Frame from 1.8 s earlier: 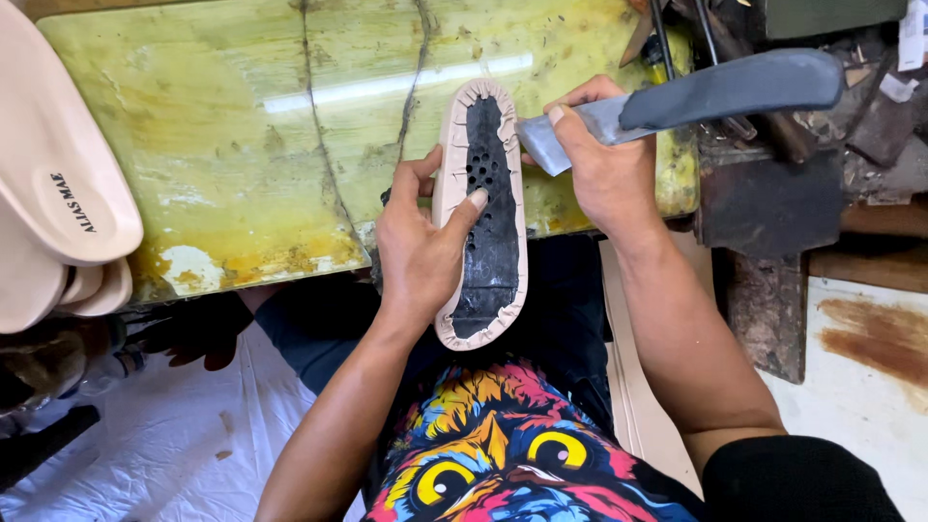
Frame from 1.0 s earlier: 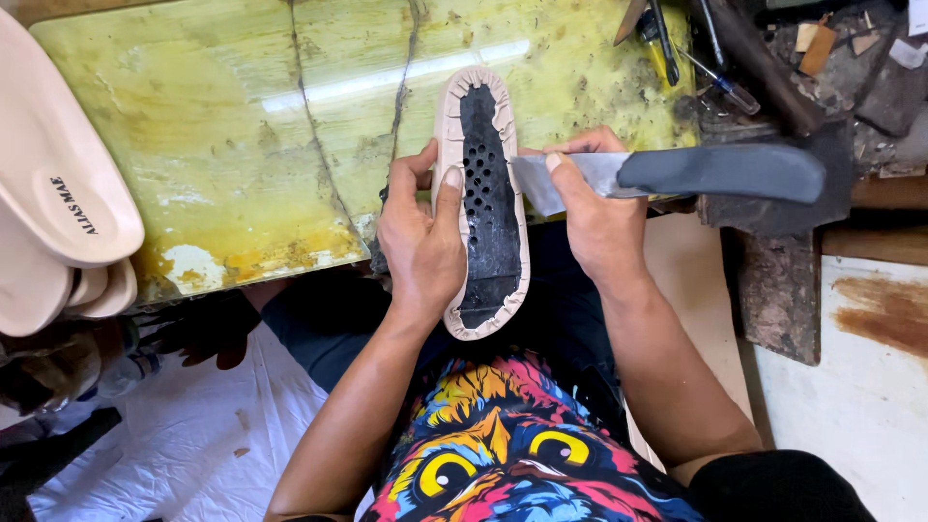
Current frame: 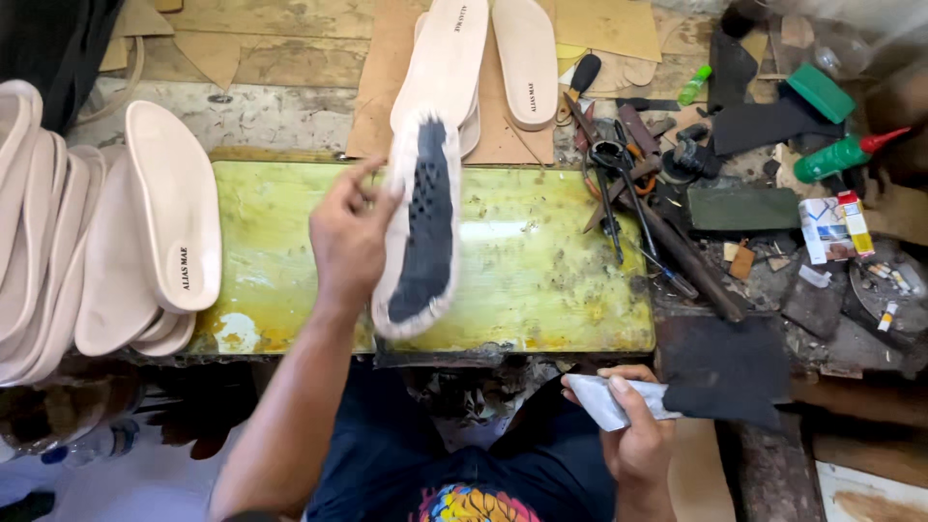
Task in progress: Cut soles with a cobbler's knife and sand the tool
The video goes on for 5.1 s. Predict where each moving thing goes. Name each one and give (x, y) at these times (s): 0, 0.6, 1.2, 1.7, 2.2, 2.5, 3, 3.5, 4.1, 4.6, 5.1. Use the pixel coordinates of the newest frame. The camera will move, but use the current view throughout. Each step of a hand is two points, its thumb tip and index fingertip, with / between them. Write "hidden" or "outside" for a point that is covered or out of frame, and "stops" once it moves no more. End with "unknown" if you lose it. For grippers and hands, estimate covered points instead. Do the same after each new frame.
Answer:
cobbler's knife with black handle: (674, 400) (730, 434) (678, 411) (653, 395) (687, 374) (653, 350) (557, 224) (532, 231) (569, 264) (575, 321) (590, 312)
beige sole with black underside: (423, 220) (475, 45) (408, 140) (408, 140) (408, 140) (408, 140) hidden hidden hidden hidden hidden
beige sole with black underside: (173, 206) (173, 206) (160, 209) (384, 300) (398, 299) (402, 287) (413, 265) stops
left hand: (396, 187)/(383, 159) (417, 54)/(426, 53) (165, 213)/(115, 213) (368, 283)/(380, 249) (392, 321)/(382, 306) (435, 279)/(450, 252) (414, 310)/(420, 270) (415, 314)/(418, 274) (415, 309)/(419, 271) (419, 306)/(418, 267) (397, 323)/(455, 240)
right hand: (619, 376)/(605, 375) (674, 407)/(662, 408) (623, 393)/(609, 390) (598, 371)/(592, 365) (629, 346)/(622, 340) (592, 330)/(591, 327) (485, 261)/(485, 262) (471, 276)/(468, 277) (489, 289)/(486, 291) (496, 315)/(491, 315) (508, 318)/(507, 319)

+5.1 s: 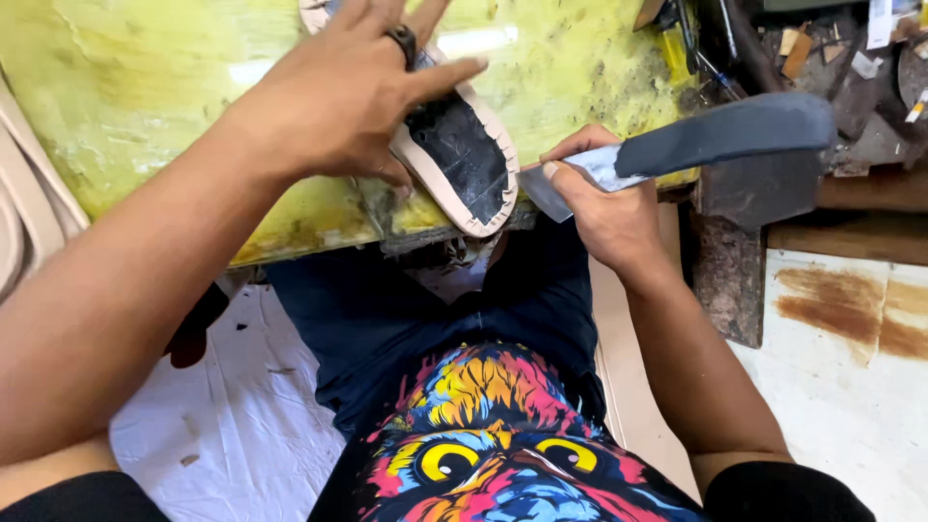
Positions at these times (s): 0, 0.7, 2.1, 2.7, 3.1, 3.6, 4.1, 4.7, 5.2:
cobbler's knife with black handle: (671, 146) (683, 24) (686, 123) (679, 36) (679, 73) (677, 65) (703, 34) (711, 77) (562, 8)
beige sole with black underside: (418, 104) (398, 56) (403, 172) (421, 175) (432, 188) (457, 231) (485, 243) (494, 246) (506, 162)
left hand: (402, 193)/(474, 56) (430, 143)/(453, 41) (426, 238)/(401, 112) (456, 229)/(422, 122) (463, 231)/(420, 129) (455, 226)/(432, 168) (472, 242)/(447, 196) (483, 247)/(454, 208) (501, 182)/(459, 134)
right hand: (553, 167)/(551, 167) (562, 74)/(558, 80) (569, 136)/(569, 149) (555, 87)/(560, 100) (558, 103)/(559, 109) (560, 102)/(565, 123) (678, 21)/(622, 24) (699, 49)/(651, 106) outside

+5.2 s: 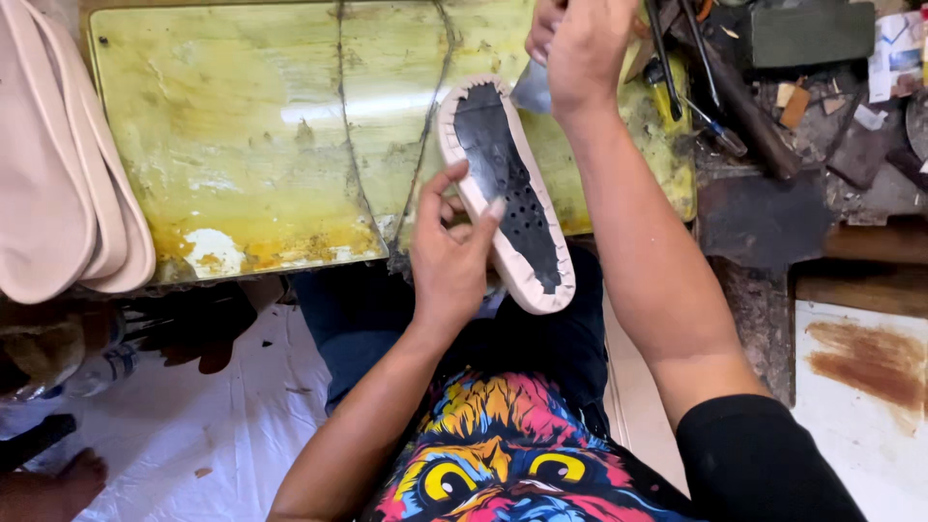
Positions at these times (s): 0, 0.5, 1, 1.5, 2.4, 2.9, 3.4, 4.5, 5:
cobbler's knife with black handle: (558, 65) (648, 49) (756, 118) (673, 86) (662, 100) (665, 137) (670, 171) (617, 81) (647, 101)
beige sole with black underside: (505, 194) (501, 192) (465, 180) (448, 142) (480, 121) (477, 131) (472, 141) (408, 142) (409, 142)
left hand: (498, 211)/(465, 169) (495, 236)/(456, 222) (455, 221)/(411, 195) (444, 177)/(419, 129) (463, 152)/(448, 91) (456, 153)/(444, 98) (455, 157)/(436, 112) (440, 219)/(461, 118) (443, 218)/(461, 120)
right hand: outside/(566, 18) (631, 32)/(597, 79) (815, 59)/(750, 111) (688, 51)/(630, 98) (622, 84)/(593, 133) (645, 107)/(609, 156) (660, 139)/(622, 185) (571, 76)/(567, 120) (598, 87)/(585, 136)

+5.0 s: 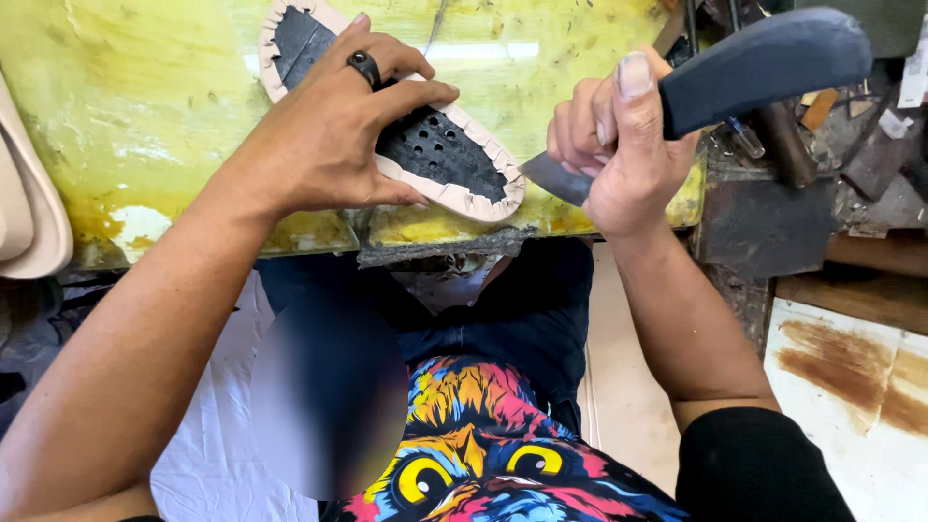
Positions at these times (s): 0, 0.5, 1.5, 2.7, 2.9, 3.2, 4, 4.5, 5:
cobbler's knife with black handle: (689, 96) (709, 139) (704, 205) (728, 101) (730, 83) (720, 25) (735, 83) (741, 79) (725, 197)
beige sole with black underside: (389, 113) (382, 136) (375, 197) (394, 141) (392, 158) (436, 223) (469, 238) (505, 244) (511, 246)
left hand: (425, 205)/(453, 90) (426, 222)/(439, 103) (451, 258)/(415, 154) (478, 179)/(414, 87) (480, 183)/(408, 87) (461, 174)/(425, 132) (455, 182)/(450, 160) (470, 224)/(452, 187) (477, 228)/(460, 229)
right hand: (631, 72)/(604, 130) (677, 99)/(634, 154) (700, 160)/(644, 208) (724, 49)/(655, 111) (733, 23)/(659, 92) outside/(653, 46) (722, 33)/(658, 103) (708, 38)/(655, 100) (729, 146)/(668, 190)

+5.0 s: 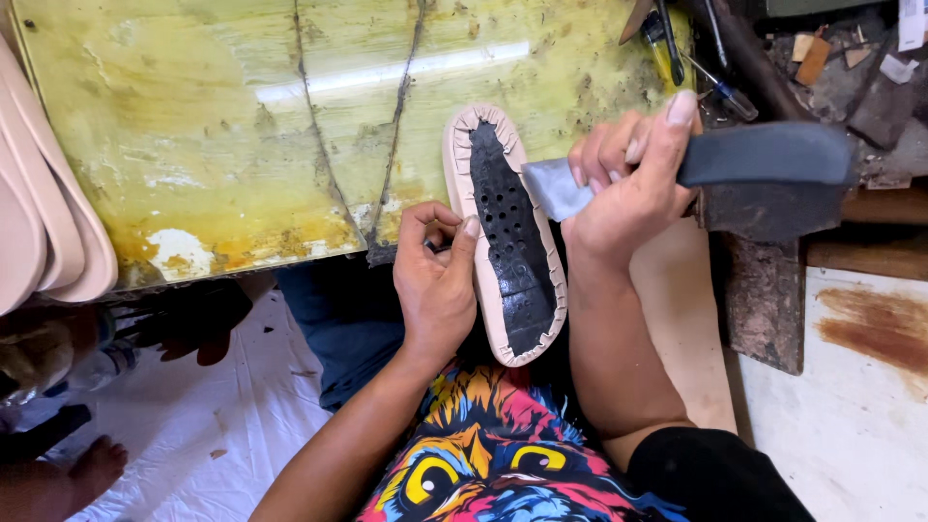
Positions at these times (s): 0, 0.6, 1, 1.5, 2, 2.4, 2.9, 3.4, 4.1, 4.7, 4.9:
cobbler's knife with black handle: (690, 160) outside (868, 240) (785, 202) (733, 225) (716, 211) (769, 191) (738, 147) (582, 49) (524, 40) (527, 56)
beige sole with black underside: (506, 235) (437, 238) outside outside outside outside hidden hidden hidden hidden hidden
beige sole with black underside: (17, 225) (17, 225) (17, 225) (17, 225) (17, 225) outside (302, 194) (401, 129) stops
left hand: (472, 221)/(456, 224) (397, 202)/(370, 168) outside (49, 118)/outside (19, 108)/outside outside (419, 140)/(437, 124) (434, 218)/(444, 90) unknown
right hand: (685, 111)/(638, 160) outside (908, 191)/(832, 234) (859, 176)/(828, 205) (777, 190)/(711, 219) (762, 172)/(694, 203) (832, 161)/(742, 192) (770, 110)/(699, 155) (570, 30)/(530, 88) (482, 25)/(471, 83) (487, 40)/(476, 94)

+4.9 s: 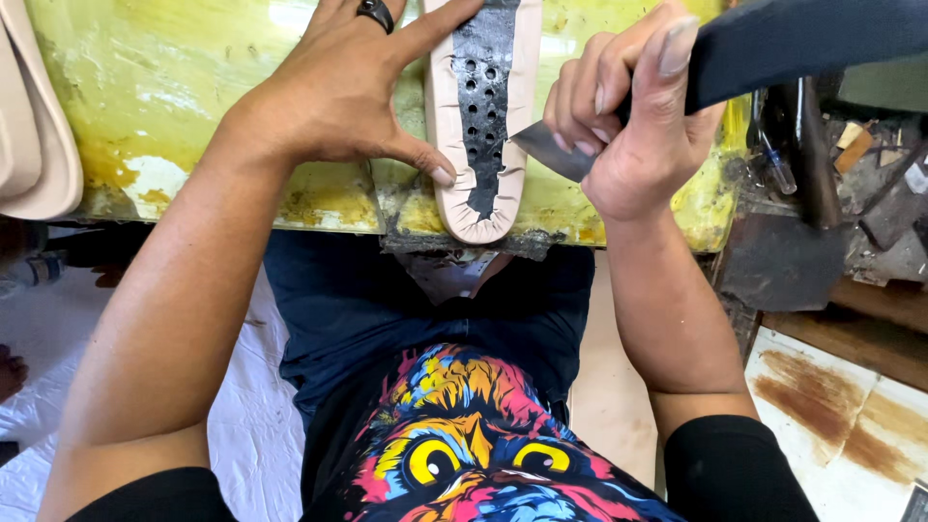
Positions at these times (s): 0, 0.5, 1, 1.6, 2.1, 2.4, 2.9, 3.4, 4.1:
cobbler's knife with black handle: (703, 70) (690, 46) (700, 63) (724, 107) (720, 165) (718, 178) (720, 163) (742, 54) (775, 116)
beige sole with black underside: (483, 94) (481, 92) (477, 87) (476, 93) (480, 99) (482, 88) (483, 89) (479, 52) (474, 58)
left hand: (454, 186)/outside (453, 186)/outside (452, 185)/outside (455, 184)/outside (458, 179)/(472, 7) (458, 179)/outside (420, 140)/(555, 99) (441, 153)/(527, 48) (436, 153)/(512, 50)
right hand: (677, 38)/(607, 92) (649, 26)/(590, 76) (650, 36)/(607, 98) (702, 61)/(636, 119) (731, 112)/(655, 162) (710, 149)/(638, 197) (712, 116)/(635, 169) (717, 12)/(662, 74) (762, 71)/(681, 135)

